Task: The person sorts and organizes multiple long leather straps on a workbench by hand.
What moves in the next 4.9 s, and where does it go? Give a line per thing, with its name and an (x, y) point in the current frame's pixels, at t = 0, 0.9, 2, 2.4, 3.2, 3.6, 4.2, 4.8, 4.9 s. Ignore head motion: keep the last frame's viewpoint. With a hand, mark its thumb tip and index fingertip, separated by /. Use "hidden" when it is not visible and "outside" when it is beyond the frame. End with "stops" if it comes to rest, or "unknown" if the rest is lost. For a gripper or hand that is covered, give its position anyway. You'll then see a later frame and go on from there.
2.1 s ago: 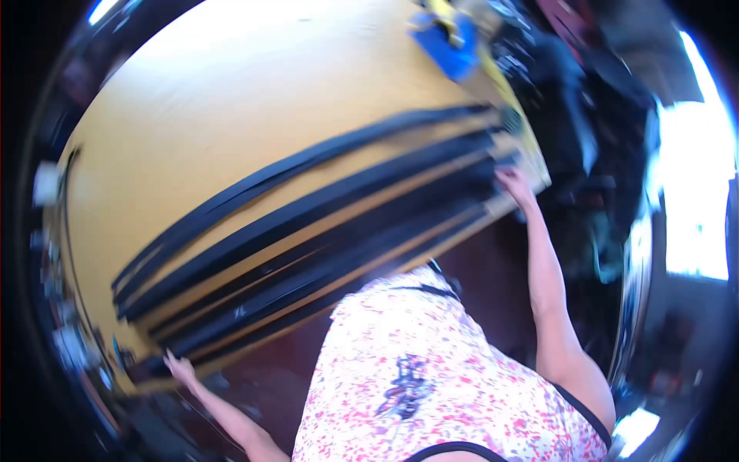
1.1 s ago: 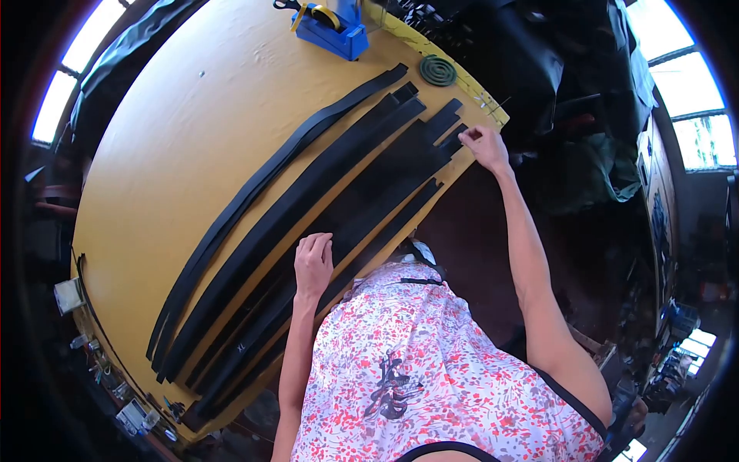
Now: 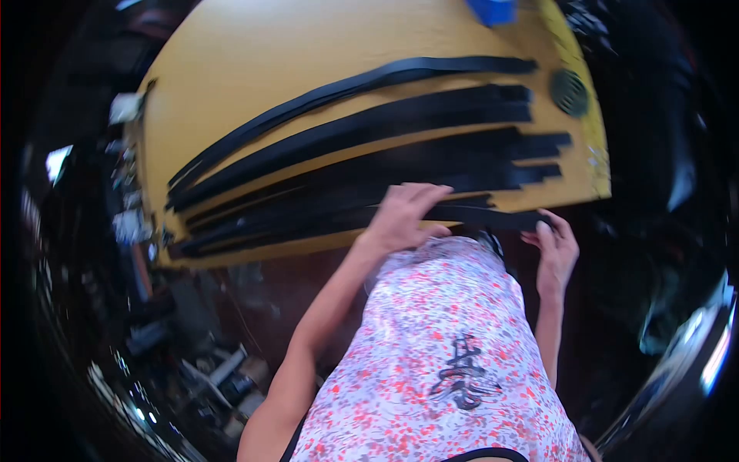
long black leather strap: (341, 219) (355, 228) (343, 128) (358, 121) (318, 83) stops
long black leather strap: hidden hidden hidden hidden (354, 191) (368, 198) (319, 204) (312, 207) (310, 208)
left hand: (441, 228)/(445, 192) (194, 263)/(188, 252) (181, 186)/(178, 183) (172, 180)/(168, 173) (247, 174)/(253, 165) (426, 200)/(430, 180) (428, 201)/(426, 178) (433, 197)/(428, 173) (435, 204)/(431, 174)
right hand: (544, 224)/(543, 213) (695, 196)/(696, 184) (549, 43)/(554, 44) (518, 48)/(527, 48) (584, 139)/(584, 140) (539, 179)/(548, 183) (551, 189)/(553, 179) (556, 214)/(559, 206) (554, 217)/(557, 209)

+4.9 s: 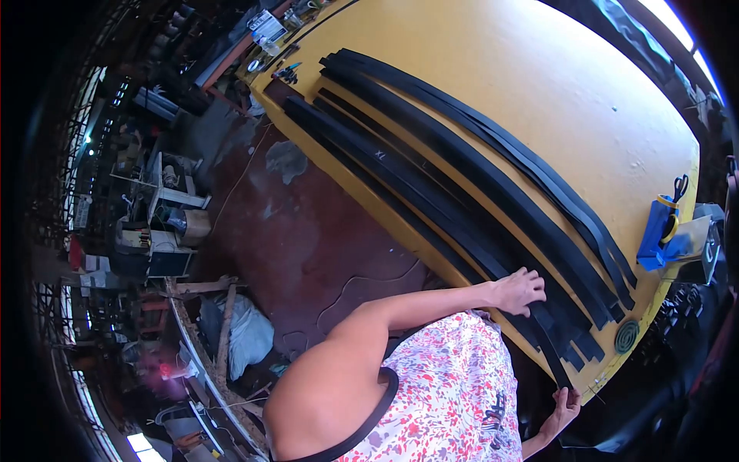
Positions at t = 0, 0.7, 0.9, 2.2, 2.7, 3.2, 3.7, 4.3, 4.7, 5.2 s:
long black leather strap: (439, 216) (439, 229) (434, 230) (512, 152) (520, 154) stops
left hand: (524, 317)/(541, 301) (442, 224)/(447, 218) (406, 197)/(415, 187) (328, 30)/(336, 21) (364, 42)/(365, 39) (532, 284)/(544, 281) (534, 318)/(543, 306) (532, 323)/(542, 311) (518, 268)/(522, 260) (494, 259)/(503, 247)
right hand: (566, 388)/(569, 386) (581, 393)/(585, 390) (590, 408)/(594, 405) (642, 295)/(643, 299) (635, 337)/(634, 338) (559, 350)/(566, 353) (556, 337)/(566, 330) (543, 336)/(553, 322) (567, 342)/(572, 335) (577, 333)/(581, 337)

